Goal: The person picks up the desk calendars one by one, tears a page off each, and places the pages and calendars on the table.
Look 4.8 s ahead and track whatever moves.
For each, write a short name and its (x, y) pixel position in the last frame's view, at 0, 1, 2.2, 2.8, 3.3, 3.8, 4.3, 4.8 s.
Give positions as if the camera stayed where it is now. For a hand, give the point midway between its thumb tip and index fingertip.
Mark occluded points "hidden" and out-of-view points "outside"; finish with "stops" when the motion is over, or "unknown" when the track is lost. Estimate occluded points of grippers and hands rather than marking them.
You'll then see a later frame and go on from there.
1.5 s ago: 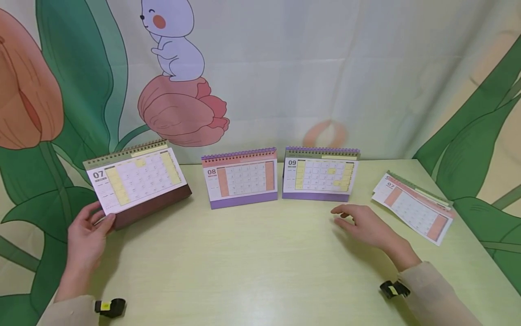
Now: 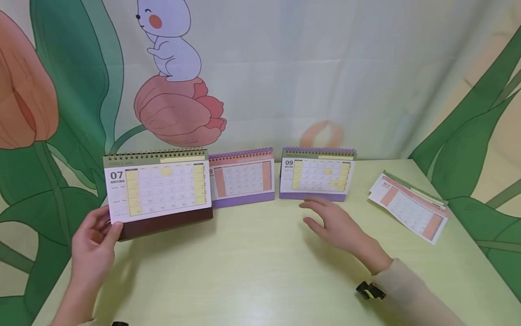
desk calendar with brown base: (160, 195) (199, 199) (263, 200) (267, 200) (266, 200) (270, 202) stops
yellow and green July calendar page: (158, 187) (199, 192) (264, 193) (268, 192) (268, 193) (274, 193) stops
left hand: (130, 207) (161, 209) (225, 211) (230, 211) (230, 211) (234, 213) stops
right hand: (291, 207) (274, 207) (260, 208) (267, 206) (267, 207) (275, 206) (275, 208) (274, 210)

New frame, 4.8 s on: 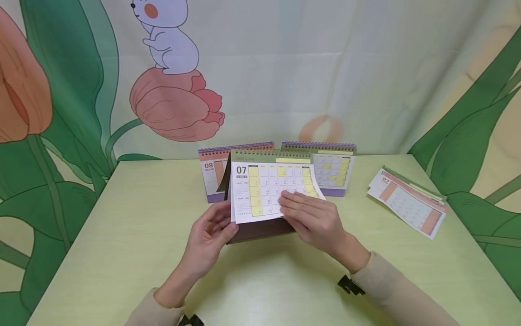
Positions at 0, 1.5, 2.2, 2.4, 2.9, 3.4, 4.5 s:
right hand: (273, 206) (267, 200) (263, 200) (264, 197) (271, 193) stops

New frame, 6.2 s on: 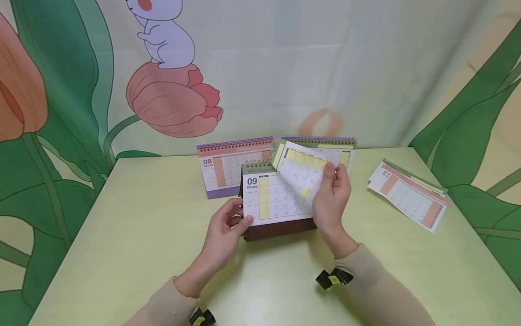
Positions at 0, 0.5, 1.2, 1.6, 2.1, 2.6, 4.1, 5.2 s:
desk calendar with brown base: (281, 200) (281, 200) (269, 200) (268, 203) (232, 204) stops
yellow and green July calendar page: (304, 174) (327, 164) (347, 159) (359, 156) (393, 148) (383, 165) (377, 184) (413, 159)
left hand: (247, 206) (243, 206) (234, 206) (231, 208) (204, 210) stops
right hand: (315, 164) (341, 143) (356, 140) (372, 139) (404, 138) (394, 151) (383, 164) (415, 154)

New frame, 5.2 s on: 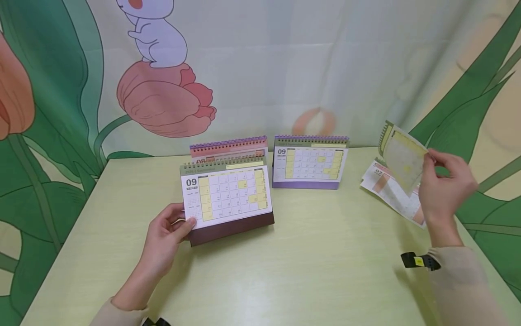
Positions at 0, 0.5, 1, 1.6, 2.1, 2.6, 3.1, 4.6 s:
desk calendar with brown base: (227, 200) (227, 200) (228, 201) (228, 200) (227, 199) (216, 199) (183, 196) (137, 187)
yellow and green July calendar page: (404, 158) (404, 153) (391, 175) (394, 186) stops
left hand: (197, 207) (197, 207) (197, 207) (197, 207) (197, 208) (185, 206) (155, 204) (118, 203)
right hand: (405, 152) (395, 155) (371, 172) (353, 182) (347, 182) (341, 181) (333, 184) (319, 194)

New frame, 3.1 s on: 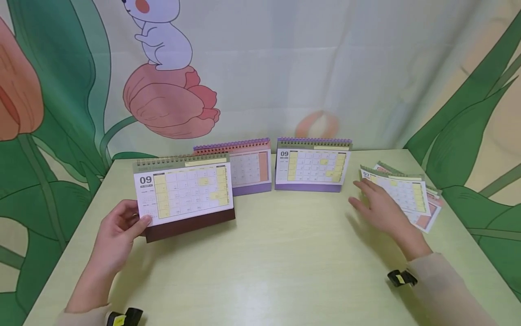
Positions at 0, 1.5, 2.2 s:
desk calendar with brown base: (186, 197) (141, 187) hidden
left hand: (158, 204) (122, 203) unknown
right hand: (335, 187) (321, 197) unknown

